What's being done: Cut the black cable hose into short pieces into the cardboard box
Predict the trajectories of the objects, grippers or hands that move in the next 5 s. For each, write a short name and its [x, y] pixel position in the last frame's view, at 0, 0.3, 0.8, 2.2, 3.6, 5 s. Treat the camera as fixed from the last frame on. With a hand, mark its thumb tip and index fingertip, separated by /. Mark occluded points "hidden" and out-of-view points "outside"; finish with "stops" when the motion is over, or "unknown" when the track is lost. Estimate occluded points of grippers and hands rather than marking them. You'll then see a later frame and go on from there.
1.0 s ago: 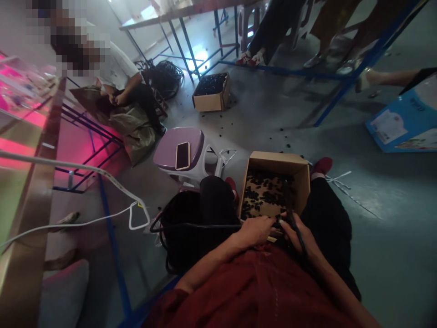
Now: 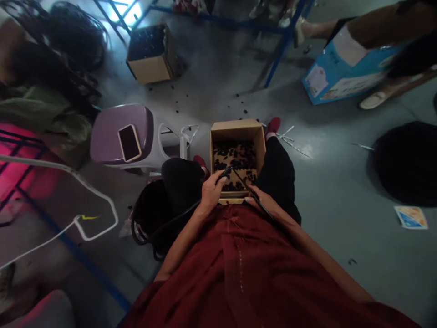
black cable hose: [223, 174] [222, 178] [226, 180] [231, 181] [234, 181] [235, 182]
left hand: [224, 179]/[226, 172] [226, 180]/[226, 175] [228, 182]/[229, 176] [233, 183]/[234, 178] [232, 187]/[235, 188] [234, 188]/[236, 190]

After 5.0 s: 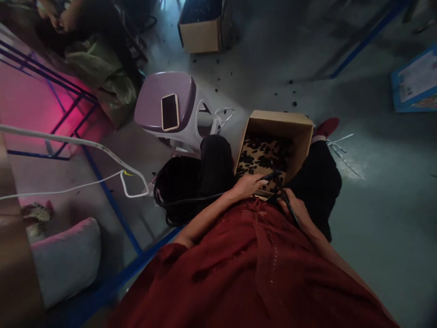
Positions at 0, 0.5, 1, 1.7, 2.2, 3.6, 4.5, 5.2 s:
black cable hose: [269, 177] [272, 178] [270, 176] [273, 177] [265, 161] [271, 168] stops
large black-handled scissors: [281, 189] [288, 190] [284, 192] [294, 185] [300, 185] [285, 188] stops
left hand: [267, 182]/[268, 185] [271, 183]/[274, 178] [269, 181]/[272, 178] [272, 181]/[275, 177] [268, 167]/[267, 158] [267, 175]/[267, 168] stops
right hand: [279, 199]/[277, 194] [283, 201]/[283, 195] [283, 200]/[281, 195] [290, 193]/[288, 189] [292, 191]/[291, 184] [278, 195]/[280, 184] [276, 196]/[279, 184] [275, 198]/[279, 184]

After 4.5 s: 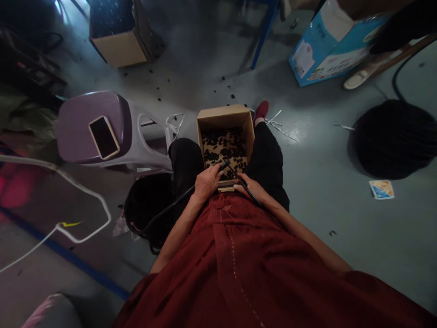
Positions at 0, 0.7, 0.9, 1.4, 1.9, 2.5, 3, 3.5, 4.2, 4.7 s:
black cable hose: [223, 167] [223, 167] [223, 168] [223, 169] [224, 168] [224, 168] [224, 169] [224, 169] [222, 176] [229, 176]
large black-handled scissors: [239, 179] [238, 177] [237, 177] [237, 178] [239, 179] [239, 179] [240, 179] [242, 176] [242, 171] [245, 169]
left hand: [221, 173]/[221, 165] [221, 173]/[221, 166] [221, 173]/[222, 166] [222, 174]/[222, 167] [223, 174]/[222, 166] [223, 174]/[222, 167] [223, 174]/[222, 167] [222, 174]/[224, 164] [224, 180]/[221, 176] [232, 181]/[229, 172]
right hand: [234, 187]/[235, 175] [234, 189]/[234, 174] [233, 189]/[234, 175] [234, 186]/[234, 176] [239, 186]/[235, 180] [240, 187]/[236, 182] [240, 185]/[238, 181] [240, 183]/[239, 179] [240, 181]/[239, 177] [237, 177]/[239, 170]

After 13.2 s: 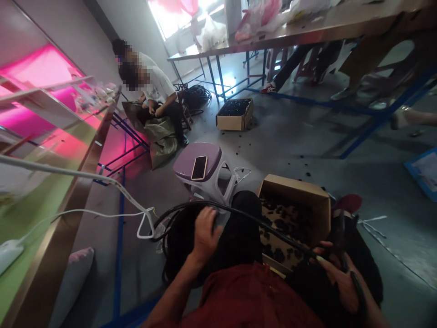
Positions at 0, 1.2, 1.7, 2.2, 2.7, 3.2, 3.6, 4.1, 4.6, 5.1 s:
black cable hose: hidden [284, 262] [266, 223] [274, 229] [276, 233] [280, 236] [285, 237] stops
large black-handled scissors: hidden hidden [300, 251] [299, 256] [296, 260] [297, 257] [299, 256] [299, 260] stops
left hand: [215, 227]/[213, 215] [281, 265]/[282, 260] [264, 230]/[267, 223] [275, 233]/[277, 227] [277, 238]/[279, 232] [280, 241]/[282, 235] [285, 243]/[287, 237] stops

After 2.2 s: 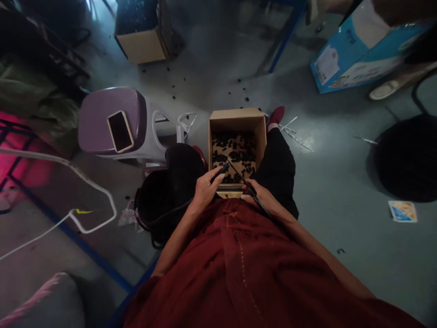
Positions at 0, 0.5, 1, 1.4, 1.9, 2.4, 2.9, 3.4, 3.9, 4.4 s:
black cable hose: [221, 171] [223, 174] [227, 175] [232, 174] [232, 175] [232, 174] [232, 175] [237, 179] [236, 179] [224, 171]
large black-handled scissors: [245, 182] [244, 187] [243, 184] [245, 183] [246, 185] [247, 185] [248, 183] [252, 165] [257, 167] [259, 171]
left hand: [222, 175]/[223, 168] [225, 178]/[226, 171] [228, 180]/[229, 173] [232, 180]/[233, 172] [233, 179]/[234, 172] [232, 178]/[234, 172] [233, 178]/[235, 171] [235, 184]/[234, 166] [232, 189]/[237, 180] [219, 180]/[223, 169]
right hand: [243, 197]/[242, 181] [241, 200]/[240, 183] [239, 199]/[239, 182] [241, 197]/[240, 181] [244, 193]/[241, 184] [247, 193]/[243, 187] [247, 190]/[246, 188] [241, 177]/[244, 168] [245, 172]/[249, 164] [249, 178]/[251, 173]

